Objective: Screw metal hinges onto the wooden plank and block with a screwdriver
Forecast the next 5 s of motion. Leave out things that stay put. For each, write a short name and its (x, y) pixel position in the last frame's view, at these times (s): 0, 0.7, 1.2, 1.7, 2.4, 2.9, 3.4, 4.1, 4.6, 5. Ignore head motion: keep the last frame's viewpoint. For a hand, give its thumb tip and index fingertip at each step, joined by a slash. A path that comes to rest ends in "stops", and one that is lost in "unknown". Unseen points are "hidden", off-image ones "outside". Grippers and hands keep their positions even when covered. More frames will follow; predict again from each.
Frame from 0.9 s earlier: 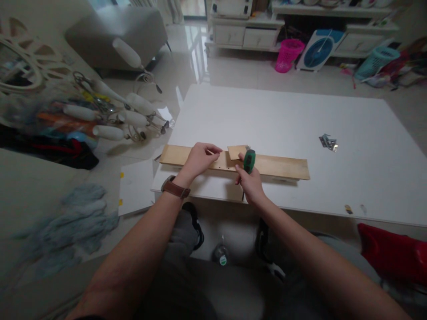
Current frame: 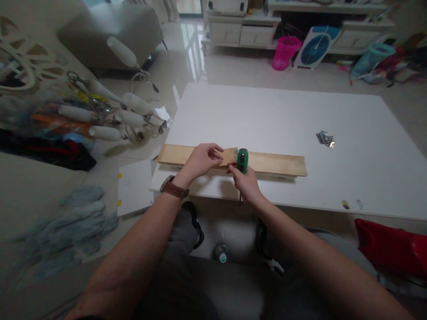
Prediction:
green-handled screwdriver: (242, 165) (271, 172) (264, 185) (273, 178) (276, 168) (273, 166) (270, 165) (281, 144) (269, 145) (263, 147)
small wooden block with metal hinge: (228, 157) (241, 164) (230, 158) (236, 161) (248, 173) (240, 167) stops
left hand: (223, 162)/(224, 155) (243, 175)/(246, 165) (230, 171)/(232, 153) (234, 170)/(240, 152) (240, 176)/(260, 161) (235, 176)/(243, 160) (232, 171)/(242, 157) (231, 169)/(239, 163) (232, 168)/(238, 165) (231, 167)/(234, 169)
right hand: (229, 164)/(227, 165) (255, 178)/(256, 179) (265, 187)/(262, 188) (263, 178)/(259, 177) (257, 170)/(260, 168) unknown

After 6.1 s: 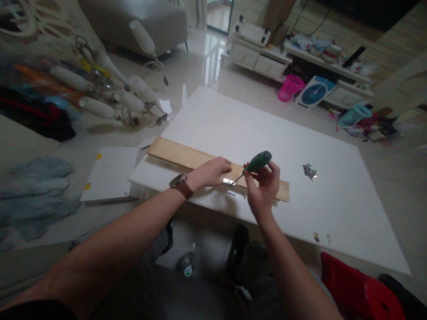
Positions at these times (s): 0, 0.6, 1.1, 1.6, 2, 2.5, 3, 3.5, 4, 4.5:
left hand: (223, 176)/(226, 179) (224, 176)/(228, 178) (225, 182)/(230, 180) (238, 180)/(241, 179) (237, 178)/(239, 182) (238, 179)/(242, 182) (238, 179)/(242, 183) (238, 179)/(241, 182) (236, 178)/(239, 181) (236, 179)/(238, 184)
right hand: (245, 172)/(261, 160) (245, 170)/(263, 159) (245, 170)/(264, 158) (246, 170)/(261, 160) (236, 172)/(253, 162) (241, 174)/(256, 160) (241, 173)/(253, 161) (240, 172)/(252, 163) (240, 171)/(251, 169) (240, 172)/(250, 167)

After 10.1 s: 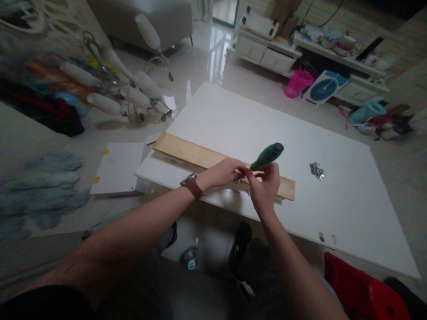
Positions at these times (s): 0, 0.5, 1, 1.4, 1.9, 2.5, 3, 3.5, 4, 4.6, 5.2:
green-handled screwdriver: (265, 157) (264, 156) (266, 156) (266, 157) (265, 155) (270, 157) (267, 158) (264, 153) (268, 154) (273, 155) (274, 151)
right hand: (246, 169)/(259, 164) (247, 168)/(259, 161) (249, 169)/(260, 161) (248, 168)/(260, 163) (248, 169)/(259, 161) (250, 167)/(257, 164) (247, 168)/(259, 164) (247, 168)/(259, 160) (249, 167)/(259, 162) (254, 168)/(262, 162) (261, 168)/(269, 161)

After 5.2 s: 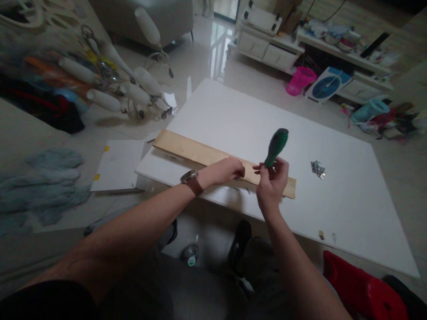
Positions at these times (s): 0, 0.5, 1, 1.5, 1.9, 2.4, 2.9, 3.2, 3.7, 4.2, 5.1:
green-handled screwdriver: (275, 148) (264, 164) (252, 169) (248, 169) (244, 170) (243, 171) (241, 171) (242, 172) (243, 171) (242, 171) (248, 173)
right hand: (262, 165)/(270, 159) (252, 167)/(259, 170) (241, 170)/(242, 176) (239, 174)/(242, 178) (241, 177)/(242, 182) (238, 177)/(242, 181) (244, 179)/(238, 177) (242, 178)/(238, 178) (242, 177)/(242, 181) (241, 177)/(240, 179) (244, 178)/(242, 178)

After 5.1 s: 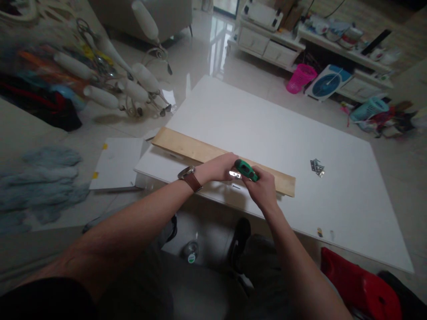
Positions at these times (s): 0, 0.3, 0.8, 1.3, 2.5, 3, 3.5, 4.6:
green-handled screwdriver: (248, 172) (249, 196) (243, 199) (243, 194) hidden (203, 242) (207, 230) (209, 232)
left hand: (234, 176)/(235, 175) (234, 175)/(238, 174) (232, 174)/(237, 174) (232, 173)/(237, 174) (232, 173)/(237, 175) (224, 171)/(233, 166) stops
right hand: (244, 176)/(242, 176) (251, 197)/(243, 191) (251, 199)/(243, 195) (251, 196)/(245, 191) unknown

